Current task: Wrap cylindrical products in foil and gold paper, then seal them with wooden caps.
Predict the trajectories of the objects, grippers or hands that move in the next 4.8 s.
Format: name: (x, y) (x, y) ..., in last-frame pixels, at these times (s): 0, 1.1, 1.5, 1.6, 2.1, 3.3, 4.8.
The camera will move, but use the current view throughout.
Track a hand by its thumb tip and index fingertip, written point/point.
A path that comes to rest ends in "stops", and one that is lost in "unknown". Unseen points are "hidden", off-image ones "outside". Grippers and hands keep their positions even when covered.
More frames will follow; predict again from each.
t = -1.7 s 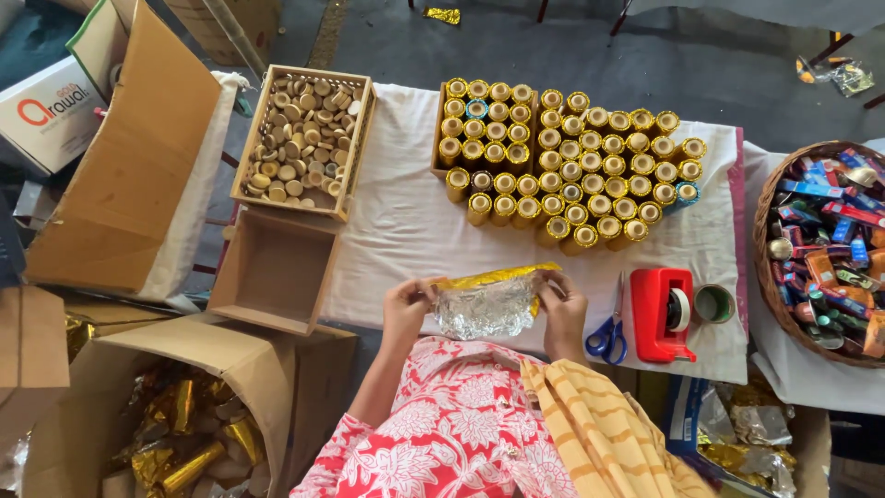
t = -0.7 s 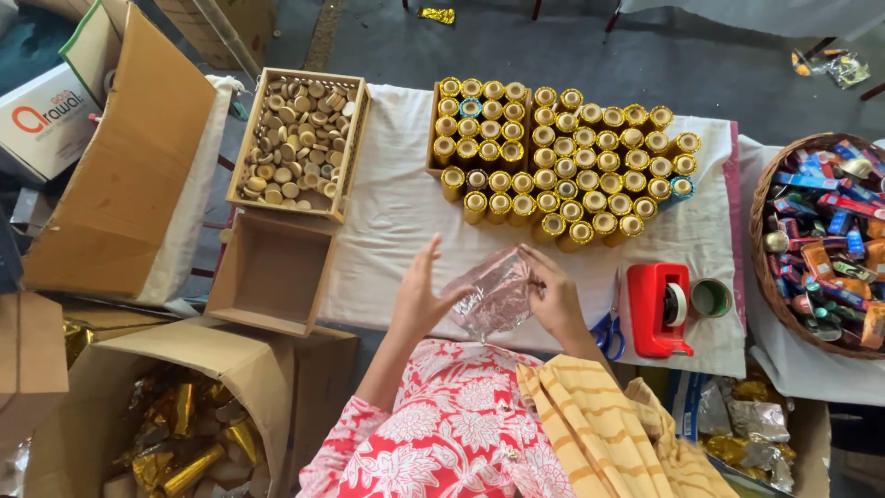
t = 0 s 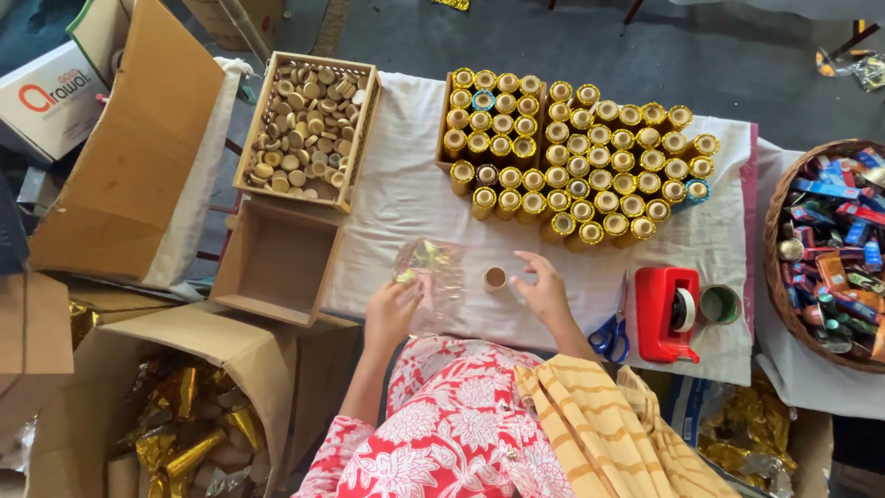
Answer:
gold and silver foil sheet: (431, 281) (541, 280) (508, 277) (506, 273) (507, 258) stops
cardboard tube: (495, 278) (611, 314) (595, 287) (563, 276) (510, 281) (498, 286) (495, 290)
left hand: (418, 297)/(416, 279) (525, 299)/(540, 270) (482, 295)/(497, 267) (481, 289)/(495, 261) (475, 295)/(474, 275) (478, 313)/(481, 278) (478, 302)/(479, 279)
right hand: (511, 281)/(515, 252) (623, 321)/(622, 312) (603, 301)/(598, 284) (568, 292)/(572, 273) (512, 297)/(523, 273) (510, 301)/(509, 276) (512, 303)/(515, 283)

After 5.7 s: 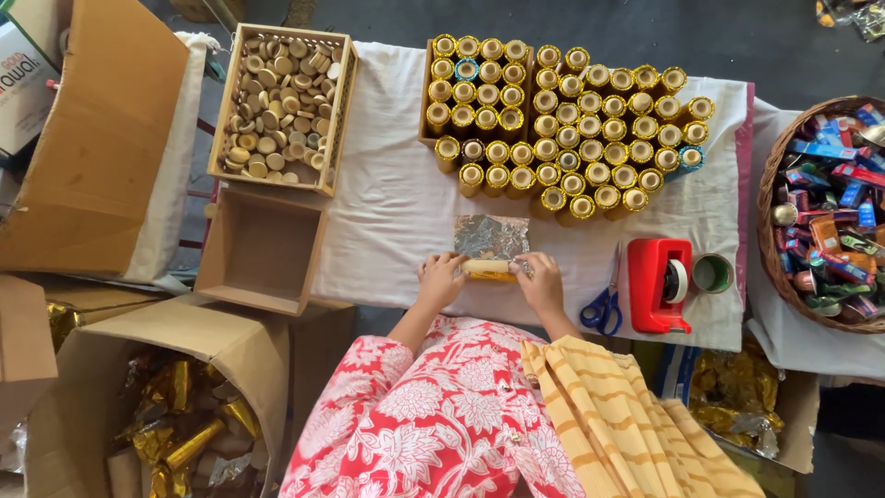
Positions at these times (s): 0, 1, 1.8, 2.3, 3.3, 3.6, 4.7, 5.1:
gold and silver foil sheet: (492, 246) (491, 244) (491, 243) (487, 244) (486, 247) (486, 261) (477, 260) (479, 257)
left hand: (467, 275)/(468, 258) (449, 262)/(454, 252) (464, 280)/(460, 260) (459, 270)/(458, 256) (464, 277)/(465, 252) (466, 289)/(465, 263) (464, 277)/(448, 250) (466, 277)/(462, 258)
right hand: (509, 268)/(516, 260) (495, 279)/(486, 269) (496, 280)/(485, 269) (492, 274)/(483, 263) (496, 277)/(486, 251) (495, 289)/(486, 261) (492, 274)/(489, 254) (491, 266)/(492, 251)

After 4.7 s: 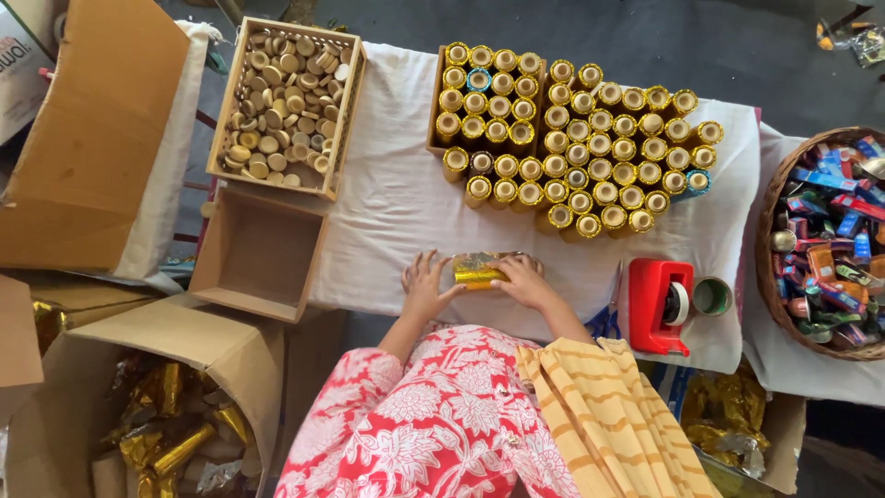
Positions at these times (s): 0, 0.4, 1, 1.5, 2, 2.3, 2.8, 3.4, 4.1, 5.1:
gold and silver foil sheet: (477, 271) (479, 268) (476, 267) (480, 263) (479, 264) (478, 269) (480, 278) (480, 276) (505, 272) (506, 275)
cardboard tube: (477, 277) (479, 272) (476, 270) (480, 263) (479, 264) (478, 269) (480, 278) (480, 276) (505, 272) (506, 275)
left hand: (464, 289)/(450, 261) (467, 289)/(464, 271) (466, 286)/(466, 265) (466, 282)/(465, 259) (473, 277)/(451, 238) (468, 281)/(459, 261) (469, 292)/(464, 271) (469, 292)/(463, 276) (476, 290)/(475, 271) (477, 292)/(477, 273)
right hand: (492, 286)/(490, 265) (492, 278)/(493, 263) (490, 270)/(497, 257) (486, 262)/(495, 239) (488, 273)/(492, 251) (488, 279)/(491, 259) (491, 290)/(493, 268) (499, 288)/(475, 277) (683, 350)/(690, 346) (679, 340)/(676, 340)

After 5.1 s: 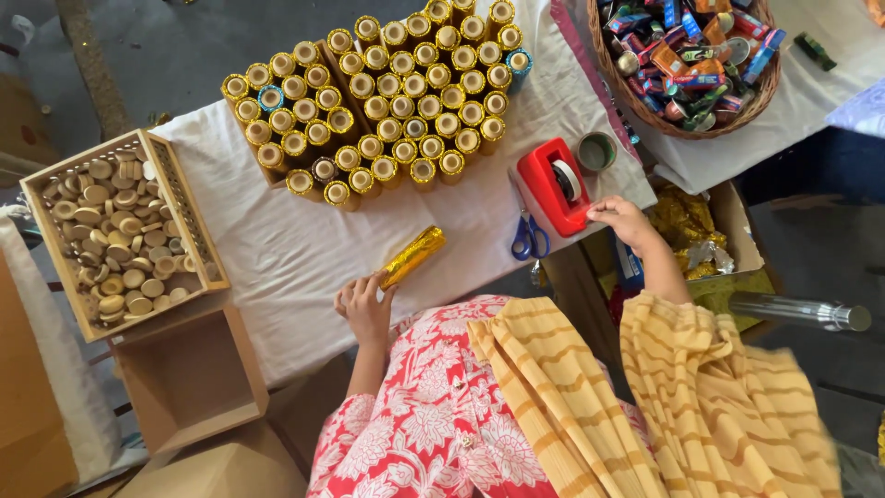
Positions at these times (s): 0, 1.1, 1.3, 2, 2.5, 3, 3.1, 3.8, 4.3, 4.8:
piece of clear tape: hidden hidden (594, 218) (593, 219) (535, 264) (398, 261) (396, 261) (392, 268) (390, 266) (386, 262)
right hand: (590, 214)/(589, 215) (594, 212)/(596, 207) (597, 215)/(605, 202) (592, 225)/(605, 212) (541, 267)/(539, 260) (400, 262)/(396, 258) (397, 262)/(393, 255) (392, 267)/(402, 257) (389, 264)/(397, 259) (382, 266)/(398, 262)

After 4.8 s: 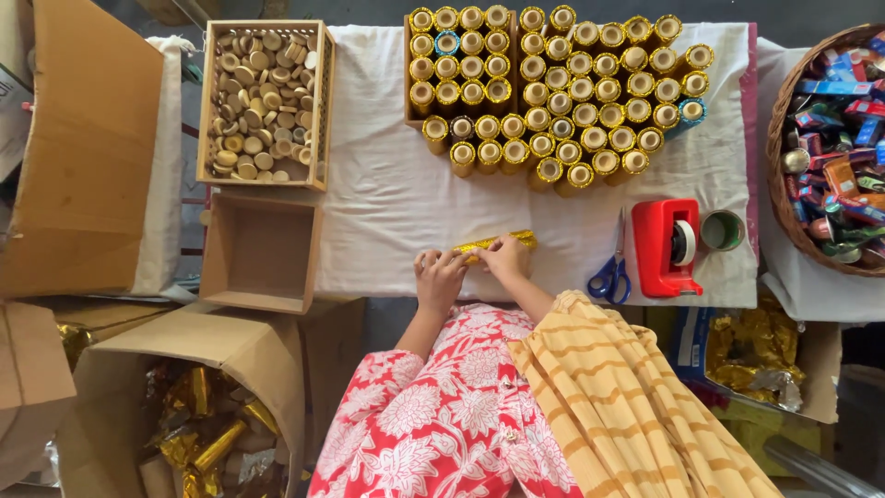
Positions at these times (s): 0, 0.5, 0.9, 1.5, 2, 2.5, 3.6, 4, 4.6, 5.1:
gold and silver foil sheet: (494, 245) (499, 247) (506, 244) (481, 249) (484, 252) stops
cardboard tube: (494, 245) (499, 247) (506, 244) (481, 249) (484, 252) stops
left hand: (466, 266)/(469, 253) (468, 267)/(470, 251) (491, 272)/(480, 229) (487, 262)/(486, 232) (487, 271)/(488, 239) (471, 263)/(471, 238) (478, 261)/(479, 249) (481, 260)/(483, 252) (481, 258)/(476, 246) (480, 254)/(476, 247)
right hand: (473, 249)/(489, 253) (489, 278)/(499, 277) (524, 278)/(527, 276) (522, 282)/(522, 278) (523, 283)/(522, 278) (512, 265)/(512, 255) (493, 273)/(493, 256) (497, 262)/(497, 254) (495, 265)/(493, 258) (491, 270)/(492, 259)

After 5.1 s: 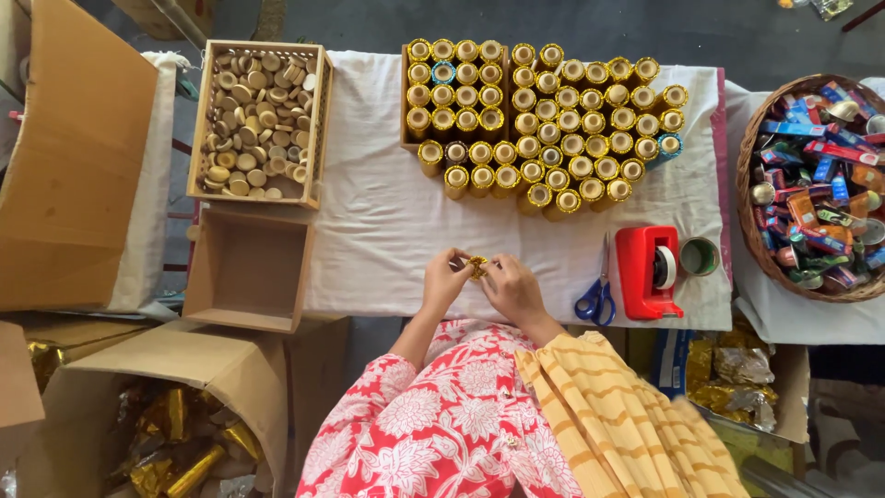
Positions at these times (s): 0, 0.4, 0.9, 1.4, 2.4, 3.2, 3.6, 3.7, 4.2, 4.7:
gold and silver foil sheet: (477, 267) (474, 262) (473, 259) (462, 263) (453, 255) (457, 253) (473, 267) (474, 267) (472, 265) (466, 262)
cardboard tube: (477, 267) (474, 262) (473, 259) (462, 263) (453, 255) (457, 253) (473, 267) (474, 267) (472, 265) (466, 262)
round wooden cap: hidden hidden hidden hidden hidden (393, 208) (456, 260) (463, 261) stops
left hand: (471, 265)/(467, 259) (465, 268)/(459, 256) (422, 280)/(418, 271) (363, 259)/(361, 251) (278, 148)/(266, 131) (395, 221)/(383, 203) (465, 274)/(471, 253) (470, 277)/(475, 254) (462, 258)/(461, 252) (463, 262)/(465, 258)
right hand: (483, 279)/(484, 268) (481, 275)/(477, 264) (478, 277)/(472, 262) (460, 274)/(465, 265) (449, 266)/(455, 260) (449, 263)/(458, 256) (489, 265)/(493, 261) (490, 268)/(493, 266) (481, 272)/(479, 257) (467, 276)/(472, 257)

